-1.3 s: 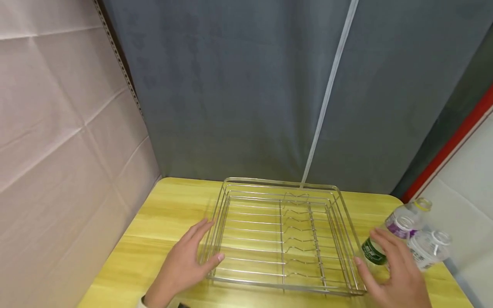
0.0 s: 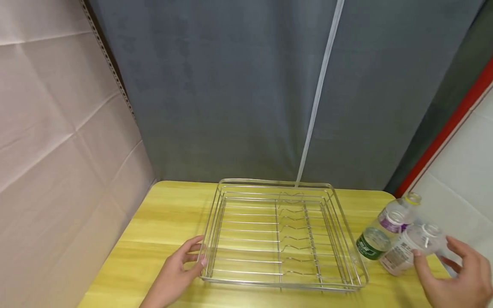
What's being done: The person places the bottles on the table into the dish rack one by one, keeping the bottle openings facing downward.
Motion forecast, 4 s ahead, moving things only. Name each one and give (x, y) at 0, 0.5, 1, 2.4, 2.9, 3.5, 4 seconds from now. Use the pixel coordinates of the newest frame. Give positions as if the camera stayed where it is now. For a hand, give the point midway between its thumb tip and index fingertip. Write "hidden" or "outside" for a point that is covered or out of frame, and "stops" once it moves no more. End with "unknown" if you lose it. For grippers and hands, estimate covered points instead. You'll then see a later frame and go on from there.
plastic bottle with pink and white label: (410, 248) (408, 249) (408, 249) (421, 250) (424, 250) (405, 247) (369, 235)
left hand: (205, 250) (205, 251) (204, 251) (204, 249) (200, 244) (202, 240) (214, 238)
right hand: (442, 249) (432, 245) (422, 245) (439, 244) (438, 243) (410, 235) (367, 233)

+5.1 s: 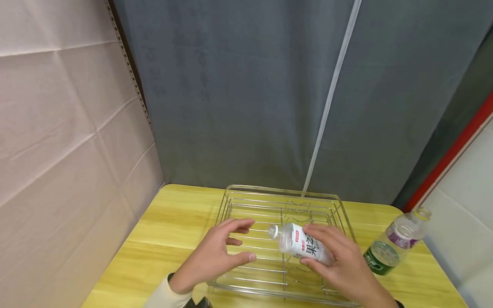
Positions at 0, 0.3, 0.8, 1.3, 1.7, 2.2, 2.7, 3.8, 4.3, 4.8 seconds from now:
plastic bottle with pink and white label: (305, 245) (295, 248) (286, 256) (284, 258) (282, 259) (281, 256) (277, 242) (277, 236) stops
left hand: (256, 240) (264, 243) (273, 255) (278, 261) (278, 261) (275, 258) (261, 251) stops
right hand: (303, 249) (294, 253) (281, 263) (280, 266) (278, 267) (280, 262) (293, 245) (298, 226) stops

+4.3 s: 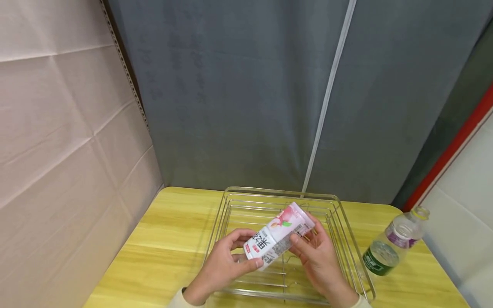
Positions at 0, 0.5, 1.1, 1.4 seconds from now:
left hand: (260, 250) (258, 249) (243, 244) unknown
right hand: (296, 226) (294, 224) (296, 215) unknown

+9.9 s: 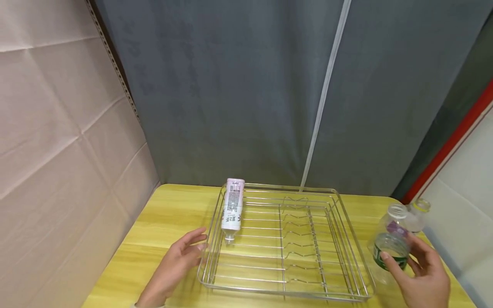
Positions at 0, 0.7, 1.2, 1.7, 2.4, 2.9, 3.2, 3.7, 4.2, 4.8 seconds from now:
clear plastic bottle with green label: (391, 247) (365, 241) (324, 239) (299, 243) (288, 253) (285, 245) (278, 237) (271, 228) (274, 227) (276, 230)
left hand: (205, 238) (208, 233) (236, 232) (259, 235) (274, 247) (269, 244) (260, 239) (251, 234) (256, 238) (261, 243)
right hand: (398, 246) (361, 239) (320, 242) (296, 247) (285, 260) (290, 250) (299, 233) (307, 216) (301, 215) (297, 215)

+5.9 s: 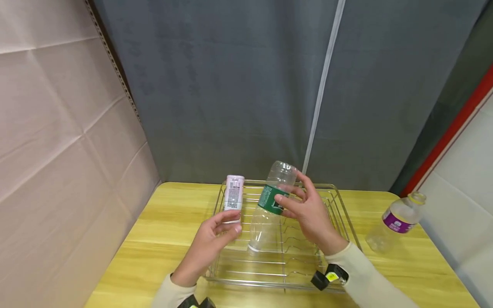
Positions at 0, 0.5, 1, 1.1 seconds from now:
clear plastic bottle with green label: (271, 205) (262, 195) (253, 197) hidden
left hand: (239, 222) (213, 212) (209, 218) unknown
right hand: (286, 184) (272, 174) (259, 177) unknown

